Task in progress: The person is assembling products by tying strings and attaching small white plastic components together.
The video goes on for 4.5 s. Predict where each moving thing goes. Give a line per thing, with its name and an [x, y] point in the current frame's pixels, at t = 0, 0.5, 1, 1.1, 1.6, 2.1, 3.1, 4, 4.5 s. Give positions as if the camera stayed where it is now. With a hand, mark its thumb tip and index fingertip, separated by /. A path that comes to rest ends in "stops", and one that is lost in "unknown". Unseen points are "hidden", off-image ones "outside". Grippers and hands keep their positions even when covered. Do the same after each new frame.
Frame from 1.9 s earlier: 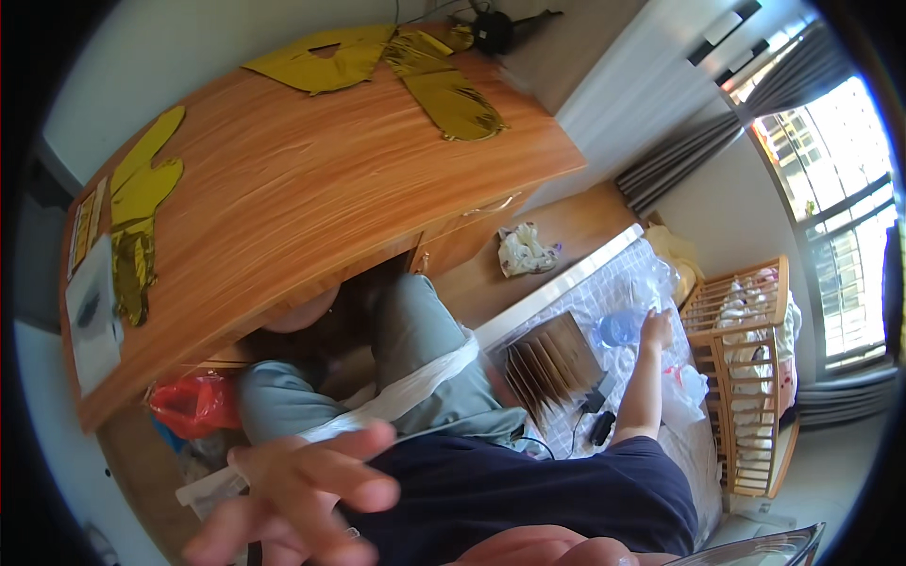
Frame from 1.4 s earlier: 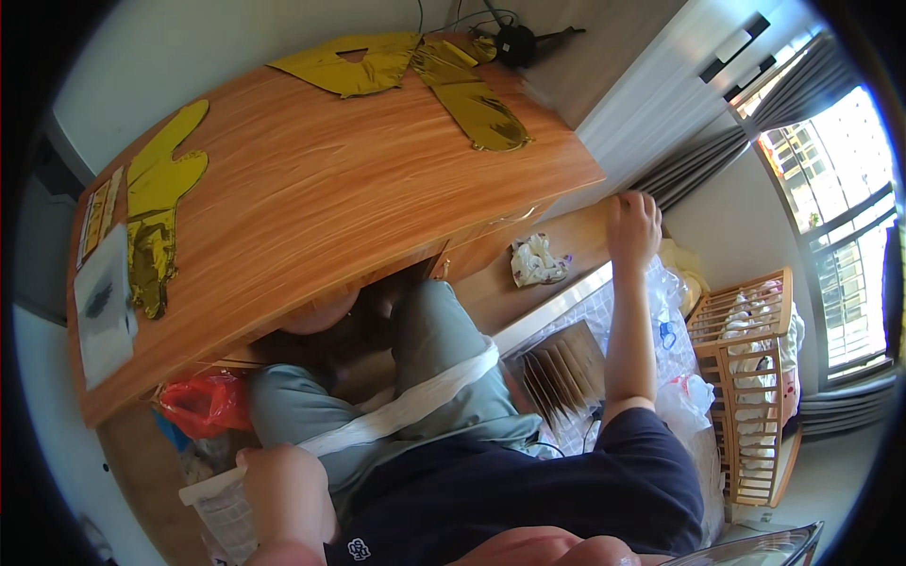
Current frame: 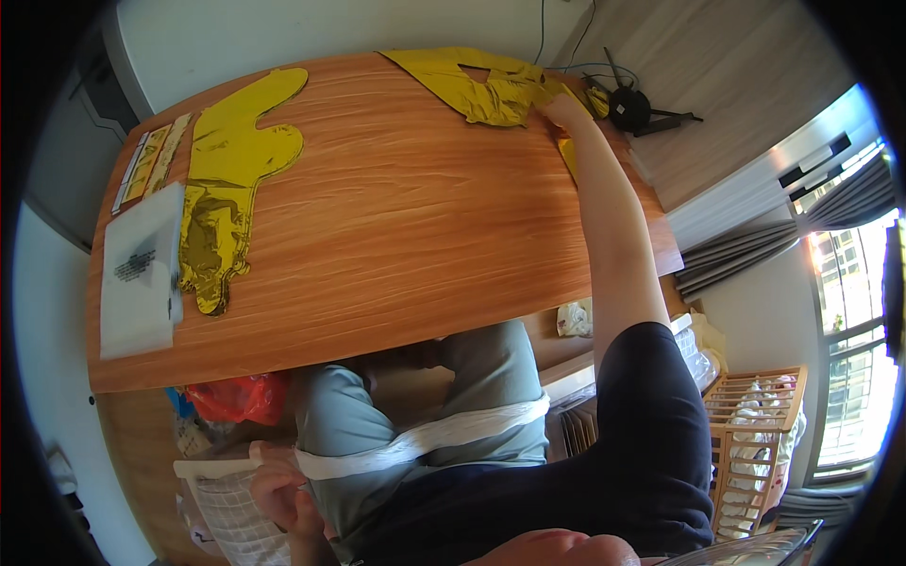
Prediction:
white string skein: [425, 437] [425, 437] [425, 437] [425, 437] [425, 437] [422, 432] [413, 403] [406, 405] [406, 408]
left hand: [306, 495]/[287, 478] [260, 433]/[243, 429] [236, 396]/[217, 403] [238, 399]/[220, 401] [259, 434]/[242, 430] [381, 460]/[372, 431] [330, 439]/[319, 429] [397, 414]/[397, 401] [398, 414]/[399, 404]
right hand: [535, 105]/[545, 108] [432, 263]/[433, 254] [247, 404]/[248, 400] [238, 391]/[238, 387] [309, 405]/[299, 398] [466, 458]/[460, 421] [523, 371]/[524, 374] [413, 409]/[412, 405] [412, 409]/[409, 405]

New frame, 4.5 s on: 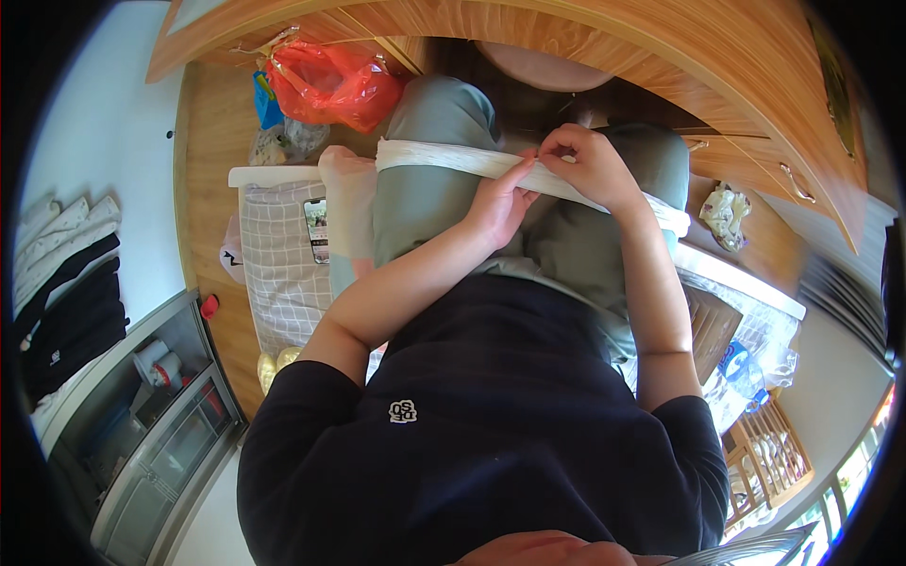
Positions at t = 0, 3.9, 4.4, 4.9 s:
white string strand: hidden [486, 138] [587, 233] [621, 172]
left hand: [527, 160]/[532, 151] [169, 120]/[175, 135] [347, 192]/[337, 187] [609, 201]/[616, 178]

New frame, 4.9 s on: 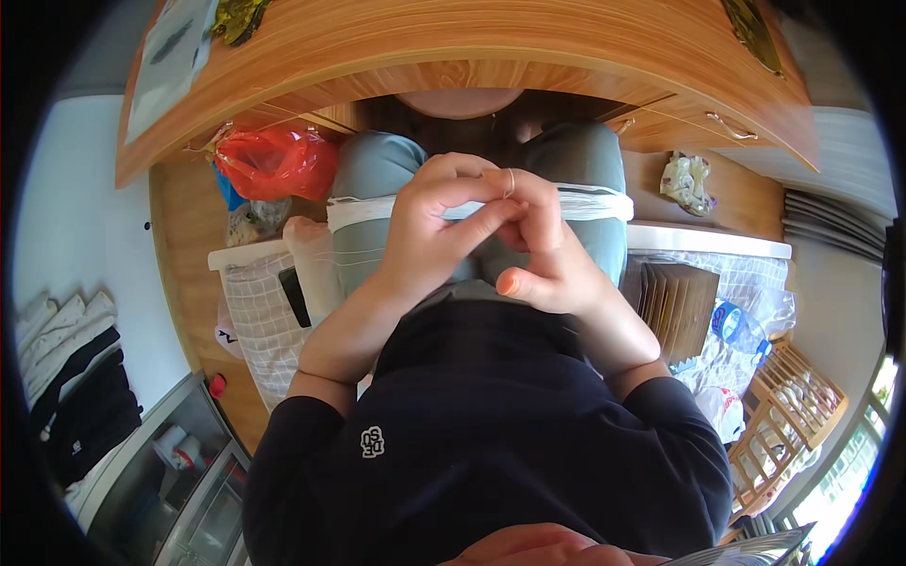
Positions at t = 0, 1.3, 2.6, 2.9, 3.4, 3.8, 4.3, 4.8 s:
white string strand: [508, 185] [468, 200] [457, 252] [438, 228] [443, 232] [429, 224] [422, 251] [442, 205]
left hand: [509, 214]/[512, 190] [454, 214]/[470, 205] [431, 250]/[435, 266] [382, 196]/[415, 233] [438, 238]/[432, 234] [402, 238]/[430, 234] [401, 251]/[410, 231] [448, 227]/[451, 200]
right hand: [502, 299]/[498, 171] [495, 197]/[494, 230] [483, 237]/[479, 268] [474, 224]/[467, 251] [463, 235]/[457, 260] [452, 247]/[452, 273] [487, 227]/[485, 248] [456, 230]/[454, 249]

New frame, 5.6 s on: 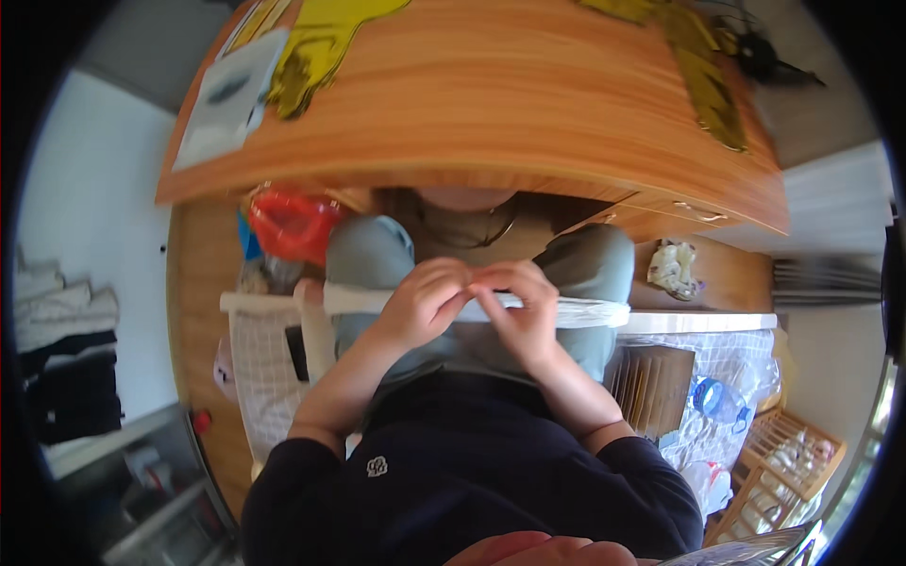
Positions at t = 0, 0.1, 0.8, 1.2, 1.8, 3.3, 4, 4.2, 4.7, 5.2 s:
white string strand: [470, 286] [474, 276] [478, 284] [484, 300] [498, 311] [486, 262] [524, 242] [673, 186] [765, 144] [770, 145]
left hand: [468, 294]/[468, 284] [473, 293]/[474, 279] [482, 297]/[485, 288] [485, 322]/[481, 313] [490, 325]/[496, 317] [480, 261]/[472, 237] [469, 234]/[480, 225] [442, 251]/[455, 247] [435, 251]/[452, 260] [425, 253]/[440, 263]
right hand: [477, 287]/[482, 282] [478, 286]/[483, 275] [501, 285]/[495, 269] [500, 305]/[490, 288] [512, 322]/[509, 303] [503, 260]/[502, 245] [539, 236]/[542, 218] [687, 190]/[693, 180] [770, 145]/[773, 144] [780, 155]/[779, 149]

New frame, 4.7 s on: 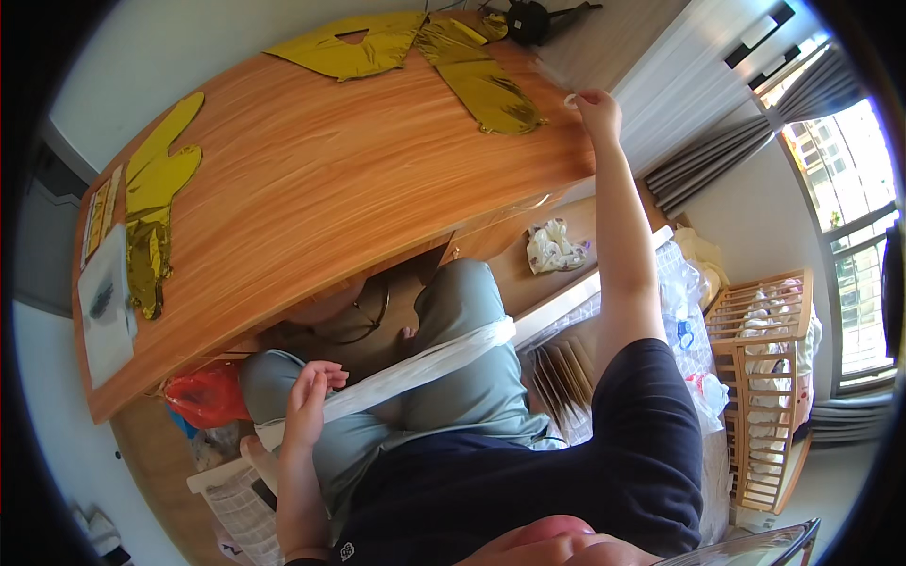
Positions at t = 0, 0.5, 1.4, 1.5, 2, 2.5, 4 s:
left hand: [318, 369]/[336, 369] [313, 374]/[331, 375] outside/[353, 550] outside outside [270, 408]/[268, 403] [346, 393]/[341, 372]
right hand: [578, 97]/[582, 95] [592, 100]/[589, 95] [483, 266]/[476, 265] [436, 310]/[425, 307] [395, 377]/[388, 371] [385, 385]/[377, 379] [360, 386]/[358, 381]

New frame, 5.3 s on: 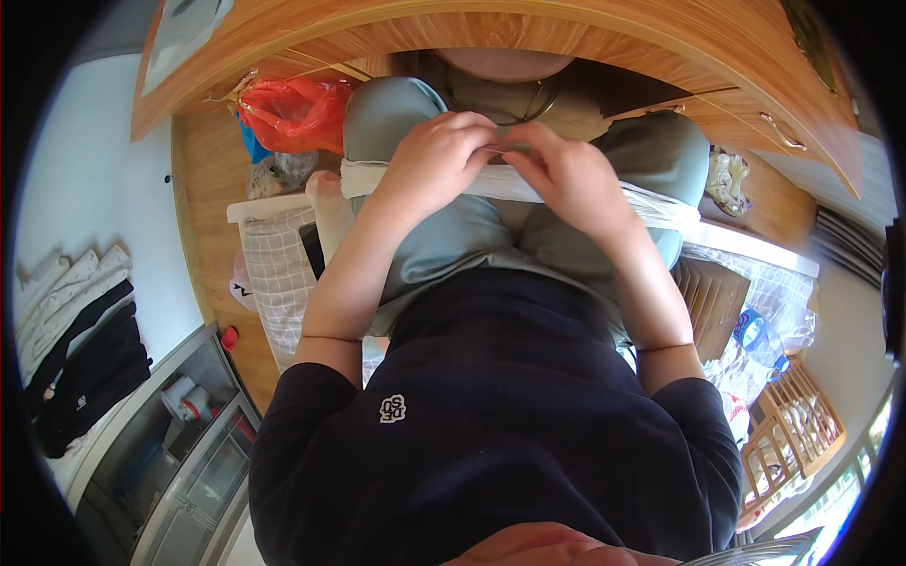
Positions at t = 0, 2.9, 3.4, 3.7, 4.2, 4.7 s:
white string strand: [498, 151] [505, 175] [504, 233] [506, 215] [505, 150] [526, 176]
left hand: [487, 149]/[492, 139] [228, 186]/[231, 208] [316, 186]/[304, 170] [507, 246]/[507, 217] [490, 156]/[502, 181] [517, 153]/[518, 171]

